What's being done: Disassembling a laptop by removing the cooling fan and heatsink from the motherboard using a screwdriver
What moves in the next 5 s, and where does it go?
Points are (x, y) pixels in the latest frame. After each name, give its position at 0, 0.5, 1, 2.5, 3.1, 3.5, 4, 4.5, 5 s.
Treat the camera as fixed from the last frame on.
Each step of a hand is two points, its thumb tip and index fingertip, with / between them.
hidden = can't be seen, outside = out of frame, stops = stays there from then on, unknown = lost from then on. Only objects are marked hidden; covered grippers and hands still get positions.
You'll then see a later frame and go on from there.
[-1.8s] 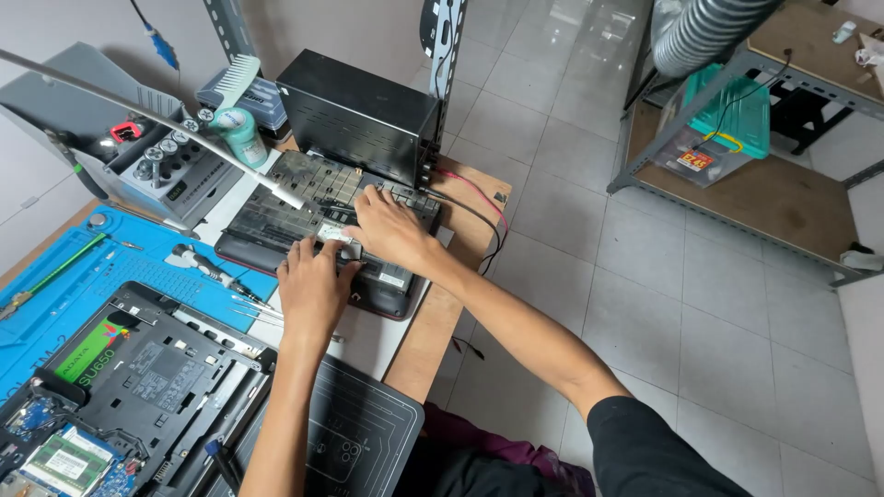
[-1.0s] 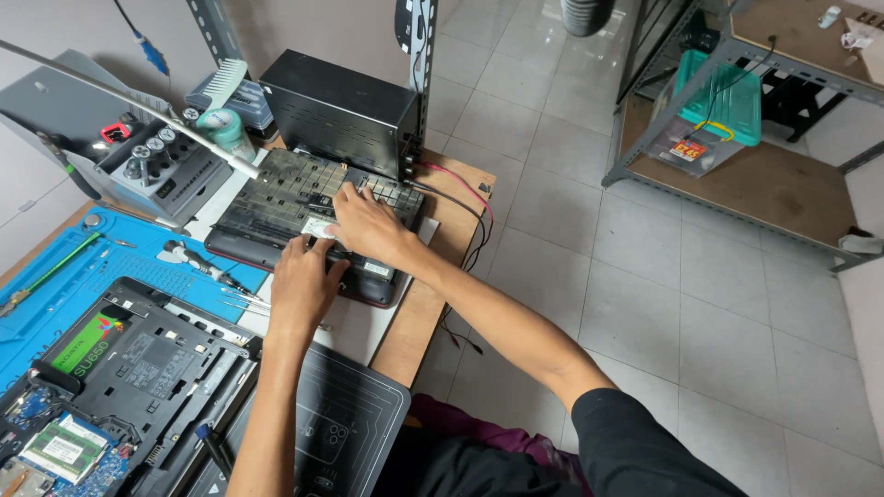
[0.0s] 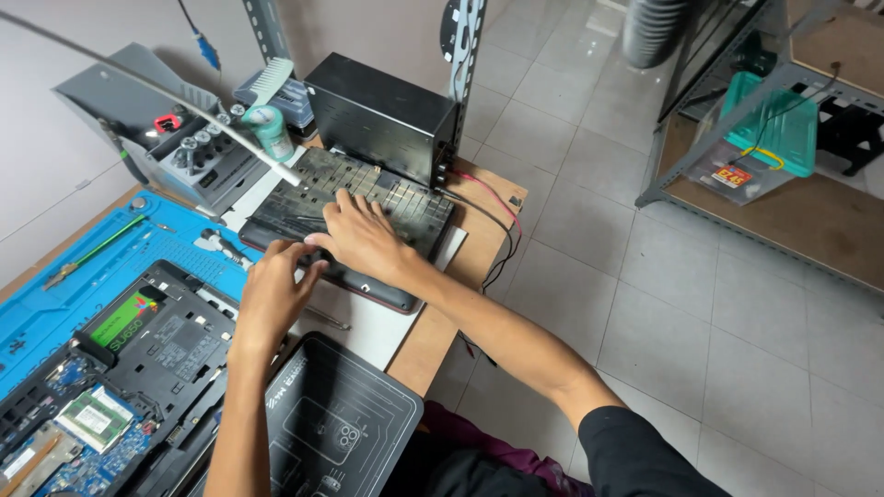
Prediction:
black flat pry tool: (315, 220) (183, 296) (121, 342) (72, 340) (76, 340) (72, 331) (88, 332) (86, 337) (77, 348)
left hand: (324, 262)/(316, 252) (197, 331)/(203, 329) (122, 366)/(131, 357) (80, 375)/(80, 376) (83, 381)/(86, 385) (82, 376)/(79, 370) (89, 369)/(88, 377) (86, 380)/(86, 386) (86, 380)/(87, 383)
right hand: (313, 240)/(336, 221) (192, 318)/(216, 306) (139, 342)/(152, 338) (77, 356)/(71, 354) (82, 353)/(79, 353) (87, 338)/(78, 340) (99, 346)/(95, 344) (102, 347)/(103, 341) (96, 355)/(94, 351)

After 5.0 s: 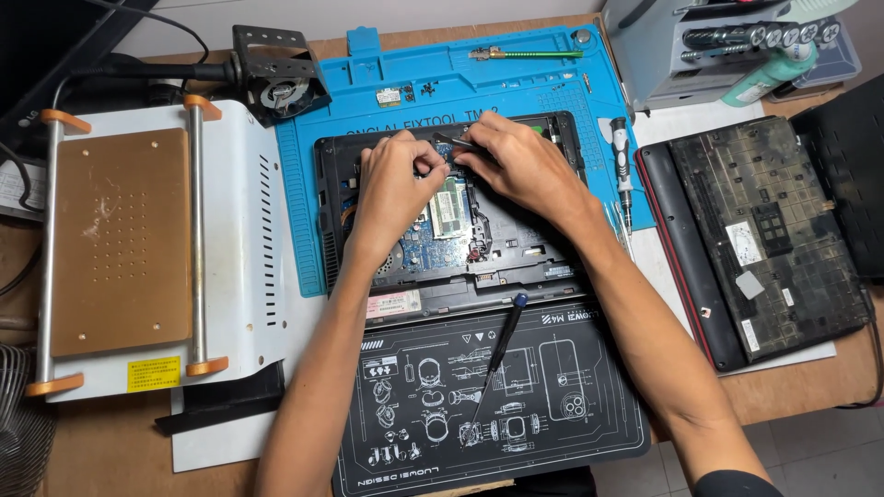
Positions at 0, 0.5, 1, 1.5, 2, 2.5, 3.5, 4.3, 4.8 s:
black flat pry tool: (464, 144) (462, 141) (462, 139) (463, 132) (462, 137) (463, 138) (486, 104) (481, 163) (466, 210)
right hand: (469, 162)/(469, 157) (463, 160)/(466, 159) (459, 166)/(465, 158) (460, 156)/(466, 153) (459, 161)/(465, 157) (458, 158)/(465, 152) (480, 114)/(466, 110) (492, 160)/(487, 156) (475, 238)/(468, 240)

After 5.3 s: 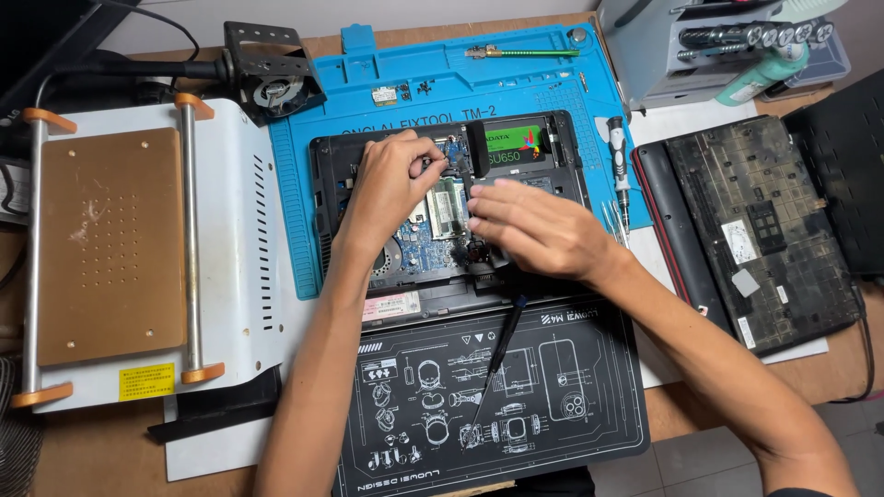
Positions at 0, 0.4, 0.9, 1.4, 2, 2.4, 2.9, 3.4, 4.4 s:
black flat pry tool: (463, 204) (484, 123) (477, 115) (494, 127) (488, 140) stops
left hand: (438, 164)/(442, 170) (445, 164)/(442, 172) (444, 163)/(441, 173) (443, 165)/(453, 155) (443, 168)/(453, 161) stops
right hand: (487, 235)/(472, 230) (469, 138)/(476, 128) (463, 135)/(473, 130) (477, 148)/(483, 144) (480, 150)/(475, 138) (482, 152)/(479, 141) stops

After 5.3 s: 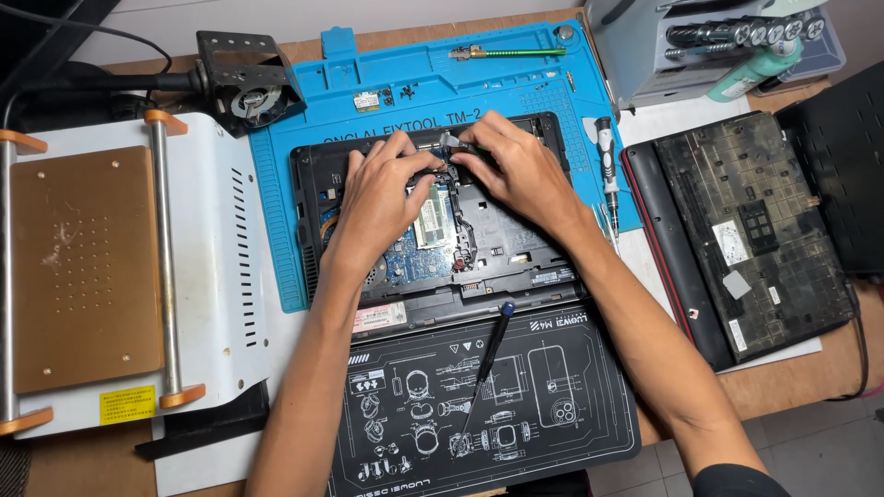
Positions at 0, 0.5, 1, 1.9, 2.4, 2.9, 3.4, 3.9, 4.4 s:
black flat pry tool: (466, 146) (460, 150) (463, 159) (474, 141) (469, 139) (460, 130) (461, 128) (466, 140) (462, 137)
right hand: (462, 157)/(463, 151) (459, 162)/(462, 149) (473, 166)/(463, 162) (472, 149)/(468, 142) (468, 147)/(466, 140) (449, 145)/(460, 143) (445, 143)/(452, 141) (456, 149)/(462, 137) (454, 149)/(471, 140)

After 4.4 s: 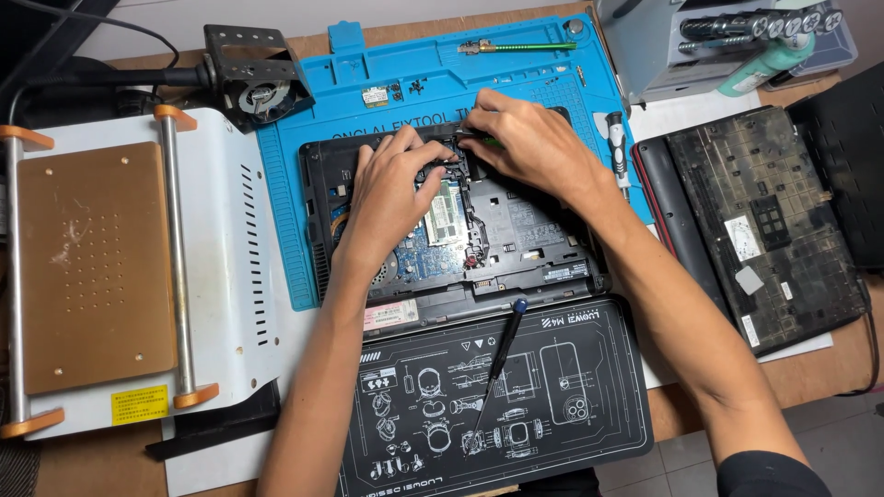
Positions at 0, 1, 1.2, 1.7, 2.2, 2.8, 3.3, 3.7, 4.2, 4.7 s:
black flat pry tool: (474, 133) (506, 95) (521, 92) (512, 95) (503, 96) (481, 119) (468, 158) (467, 163) (467, 161) (464, 171)
left hand: (442, 171)/(451, 157) (442, 170)/(448, 156) (443, 171)/(449, 157) (444, 171)/(447, 158) (442, 170)/(446, 152) (439, 165)/(436, 168) (438, 171)/(436, 172) (435, 173)/(435, 175) (435, 171)/(437, 170) (434, 164)/(436, 161)
right hand: (465, 144)/(482, 135) (498, 103)/(481, 104) (508, 89)/(492, 83) (491, 97)/(511, 94) (479, 103)/(493, 101) (478, 127)/(474, 125) (470, 165)/(462, 160) (474, 169)/(460, 167) (488, 152)/(470, 151) (490, 162)/(462, 173)

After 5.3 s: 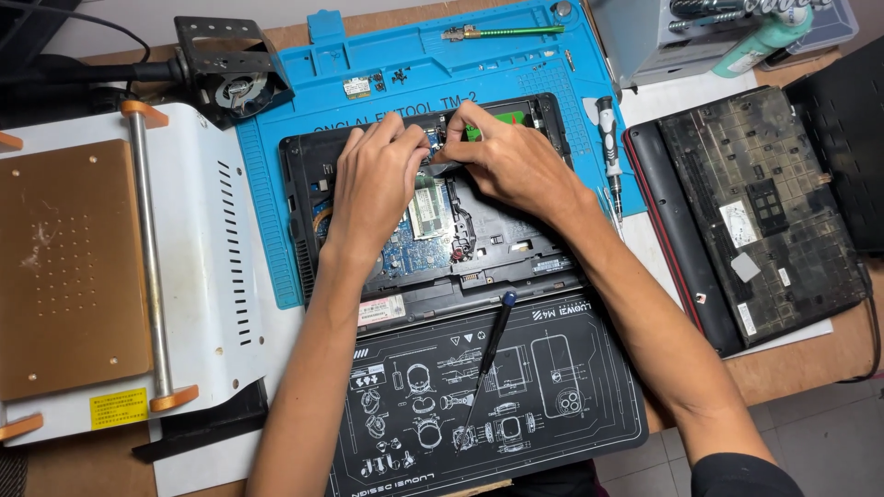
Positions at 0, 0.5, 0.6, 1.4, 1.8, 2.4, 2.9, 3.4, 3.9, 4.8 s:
black flat pry tool: (447, 166) (457, 152) (462, 146) (480, 89) (565, 78) (569, 110) (571, 131) stops
black screwdriver with blue cap: (486, 359) (486, 359) (486, 359) (486, 359) (486, 359) (486, 359) (486, 359) (486, 359) (489, 365) (447, 315)
left hand: (424, 147)/(423, 155) (419, 150)/(418, 159) (416, 147)/(417, 158) (383, 132)/(397, 132) (387, 129)/(399, 133) (345, 106)/(358, 104) (346, 107)/(362, 103) (351, 113)/(369, 112) (341, 108)/(357, 106) (309, 103)/(325, 99)
right hand: (473, 159)/(438, 162) (470, 151)/(451, 134) (469, 141)/(454, 128) (480, 102)/(479, 65) (566, 90)/(571, 92) (572, 90)/(578, 103) (643, 93)/(623, 109) (479, 365)/(459, 359) (503, 383)/(476, 365) (463, 335)/(471, 316)

